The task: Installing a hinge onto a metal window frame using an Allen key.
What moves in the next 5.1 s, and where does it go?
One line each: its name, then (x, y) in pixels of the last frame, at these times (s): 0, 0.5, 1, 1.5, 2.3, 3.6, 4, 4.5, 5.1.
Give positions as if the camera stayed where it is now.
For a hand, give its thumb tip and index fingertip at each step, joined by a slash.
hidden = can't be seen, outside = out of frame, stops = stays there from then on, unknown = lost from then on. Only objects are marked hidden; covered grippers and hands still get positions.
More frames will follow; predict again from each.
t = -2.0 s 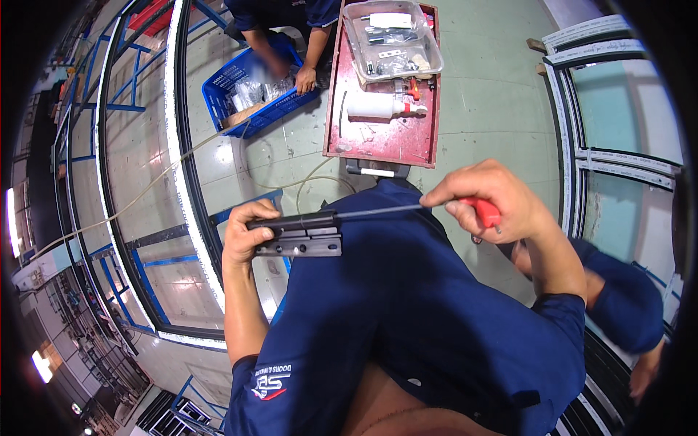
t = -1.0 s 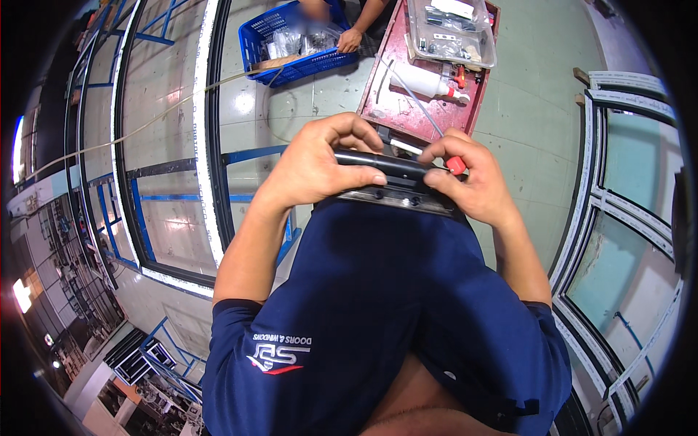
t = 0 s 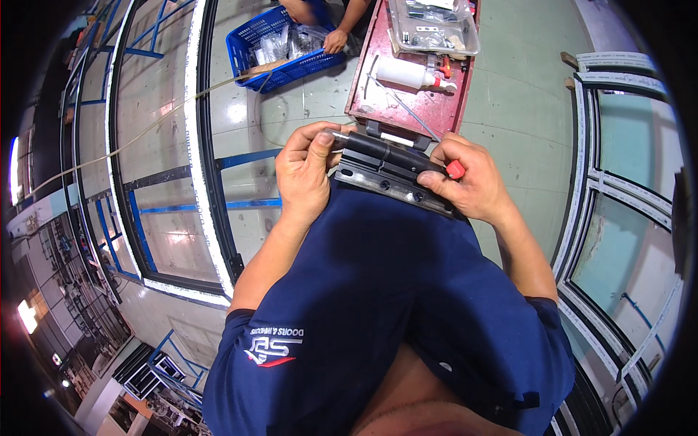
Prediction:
black metal hinge: (393, 169) (397, 175) (393, 175) (389, 177) (370, 131) (242, 157) (243, 156) (245, 150) (256, 155)
red-handled Allen key: (425, 129) (427, 129) (420, 126) (422, 135) (380, 88) (246, 145) (251, 137) (260, 137) (274, 134)
left hand: (328, 132)/(337, 127) (305, 132)/(322, 125) (318, 129)/(362, 126) (333, 139)/(370, 142) (362, 165)/(347, 128) (265, 181)/(263, 165) (265, 188)/(247, 159) (266, 185)/(238, 160) (265, 191)/(240, 163)
right hand: (421, 181)/(442, 167) (424, 186)/(447, 172) (418, 182)/(441, 168) (413, 181)/(436, 166) (377, 86)/(384, 102) (232, 146)/(250, 155) (239, 151)/(250, 153) (252, 151)/(251, 146) (273, 148)/(263, 148)

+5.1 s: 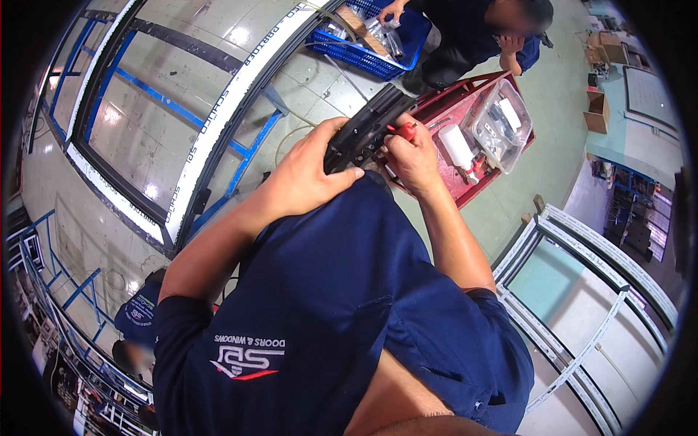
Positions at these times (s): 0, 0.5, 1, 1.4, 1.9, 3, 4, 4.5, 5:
black metal hinge: (369, 130) (333, 115) (286, 124) (317, 155) (305, 156) (256, 120) (239, 161) (268, 151) (421, 146)
red-handled Allen key: (399, 130) (391, 122) (353, 131) (376, 136) (342, 136) (273, 121) (300, 146) (308, 144) (423, 210)
left hand: (355, 170)/(345, 121) (315, 130)/(330, 113) (313, 135)/(299, 128) (273, 162)/(282, 142) (295, 174)/(295, 164) (221, 126)/(199, 96) (225, 123)/(250, 147) (263, 127)/(267, 131) (420, 132)/(422, 137)
right hand: (387, 139)/(374, 128) (373, 124)/(361, 104) (330, 133)/(329, 138) (355, 147)/(358, 147) (328, 142)/(333, 144) (257, 124)/(258, 129) (296, 152)/(295, 142) (305, 152)/(303, 142) (416, 216)/(421, 208)

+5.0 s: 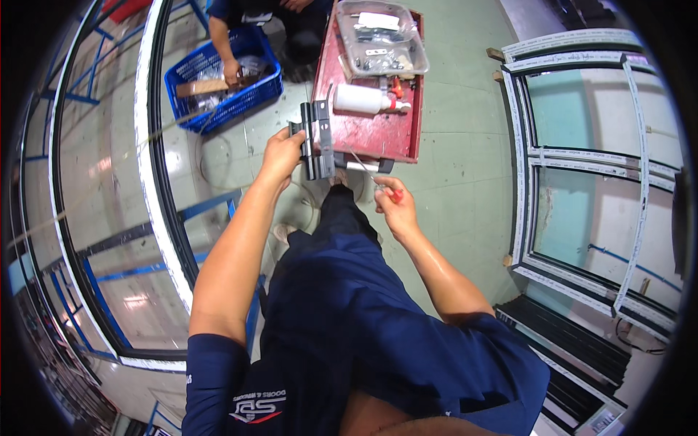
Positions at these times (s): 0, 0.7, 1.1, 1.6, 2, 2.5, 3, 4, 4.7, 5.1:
black metal hinge: (316, 140) (362, 52) (374, 60) (377, 51) stops
red-handled Allen key: (376, 182) (454, 180) (457, 164) (310, 181) (228, 231) (226, 229) (227, 227) (226, 230) (227, 223) (228, 217)
left hand: (304, 131)/(313, 130) (356, 44)/(350, 44) (368, 54)/(361, 57) (265, 167)/(272, 158) (202, 235)/(205, 225) (203, 233)/(207, 223) (203, 231)/(208, 228) (203, 233)/(205, 231) (205, 229)/(207, 224) (205, 220)/(207, 217)
right hand: (375, 193)/(373, 182) (455, 192)/(454, 185) (458, 178)/(458, 172) (328, 204)/(306, 178) (235, 232)/(242, 232) (234, 229)/(240, 229) (231, 224)/(237, 229) (241, 231)/(242, 229) (237, 227)/(243, 223) (235, 220)/(237, 212)

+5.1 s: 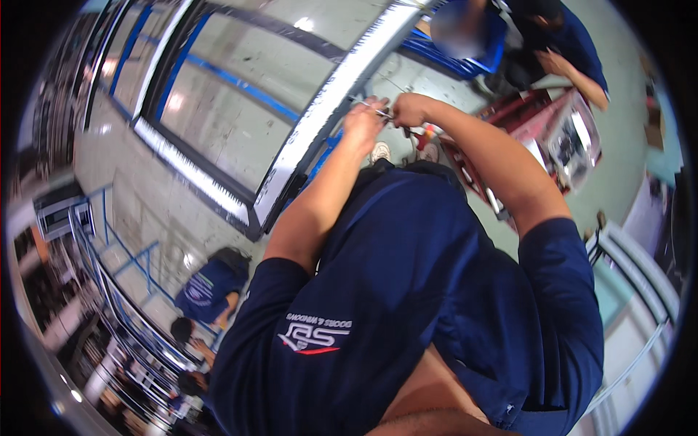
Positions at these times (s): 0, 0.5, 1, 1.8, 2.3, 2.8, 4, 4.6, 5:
red-handled Allen key: (390, 118) (416, 106) (413, 107) (409, 100) (407, 108) (393, 117) (392, 121) (390, 118) (384, 120)
left hand: (378, 100)/(378, 100) (394, 89)/(398, 91) (388, 83)/(395, 86) (374, 78)/(378, 77) (373, 82)/(379, 81) (352, 94)/(357, 94) (354, 100)/(364, 95) (358, 97)/(367, 92) (352, 97)/(359, 96)
right hand: (395, 126)/(400, 123) (413, 115)/(417, 114) (410, 110)/(413, 111) (406, 112)/(412, 112) (406, 113)/(409, 115) (393, 122)/(400, 123) (395, 125)/(389, 130) (392, 127)/(397, 127) (387, 127)/(389, 122)

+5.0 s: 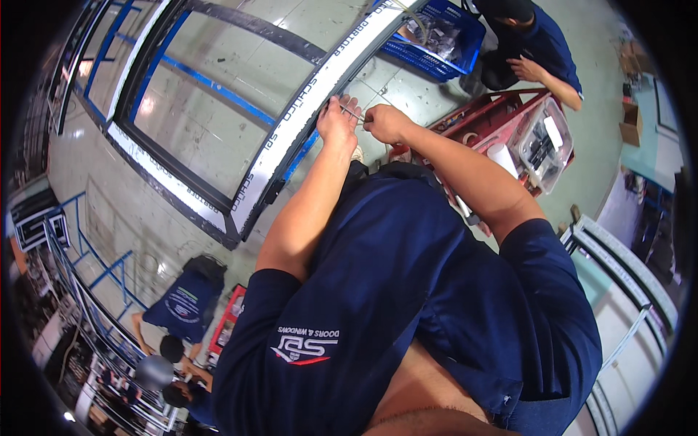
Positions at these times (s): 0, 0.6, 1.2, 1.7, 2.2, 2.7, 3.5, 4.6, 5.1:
red-handled Allen key: (363, 121) (361, 119) (369, 137) (347, 132) (345, 133) (343, 136) (354, 139) (357, 144) (343, 143)
left hand: (332, 97)/(339, 96) (330, 98)/(338, 96) (322, 127)/(323, 118) (327, 118)/(335, 118) (326, 117)/(333, 119) (323, 115)/(331, 121) (321, 114)/(332, 118) (320, 113)/(329, 117) (310, 118)/(321, 120)
right hand: (366, 128)/(367, 123) (365, 127)/(365, 121) (371, 146)/(375, 141) (346, 139)/(348, 133) (343, 137)/(347, 135) (344, 136)/(342, 142) (373, 169)/(368, 151) (372, 158)/(369, 154) (345, 148)/(347, 152)

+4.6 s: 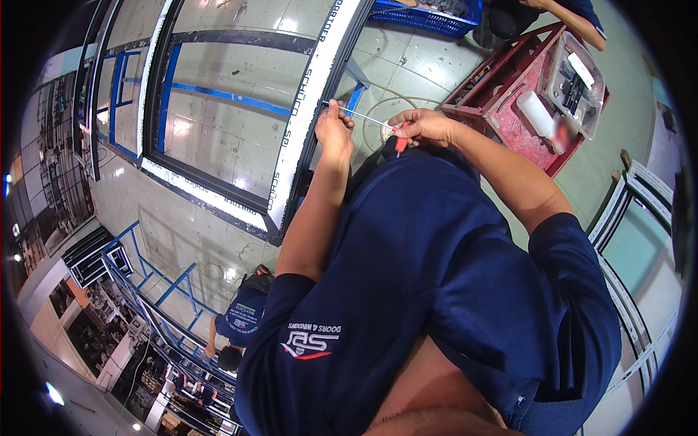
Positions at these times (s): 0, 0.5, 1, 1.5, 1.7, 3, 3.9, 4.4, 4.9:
red-handled Allen key: (376, 121) (362, 124) (367, 116) (366, 116) (367, 114) (365, 114) (367, 112) (365, 115) (357, 118)
left hand: (331, 100)/(341, 102) (323, 108)/(335, 106) (344, 101)/(352, 106) (342, 101)/(352, 104) (342, 104)/(351, 108) (344, 103)/(353, 106) (329, 101)/(335, 104) (325, 100)/(329, 110) (321, 99)/(325, 99)
right hand: (394, 132)/(392, 129) (365, 128)/(369, 131) (370, 124)/(375, 123) (370, 124)/(374, 122) (370, 121)/(374, 118) (364, 117)/(368, 117) (367, 120)/(374, 120) (364, 122)/(371, 118) (357, 127)/(358, 112)

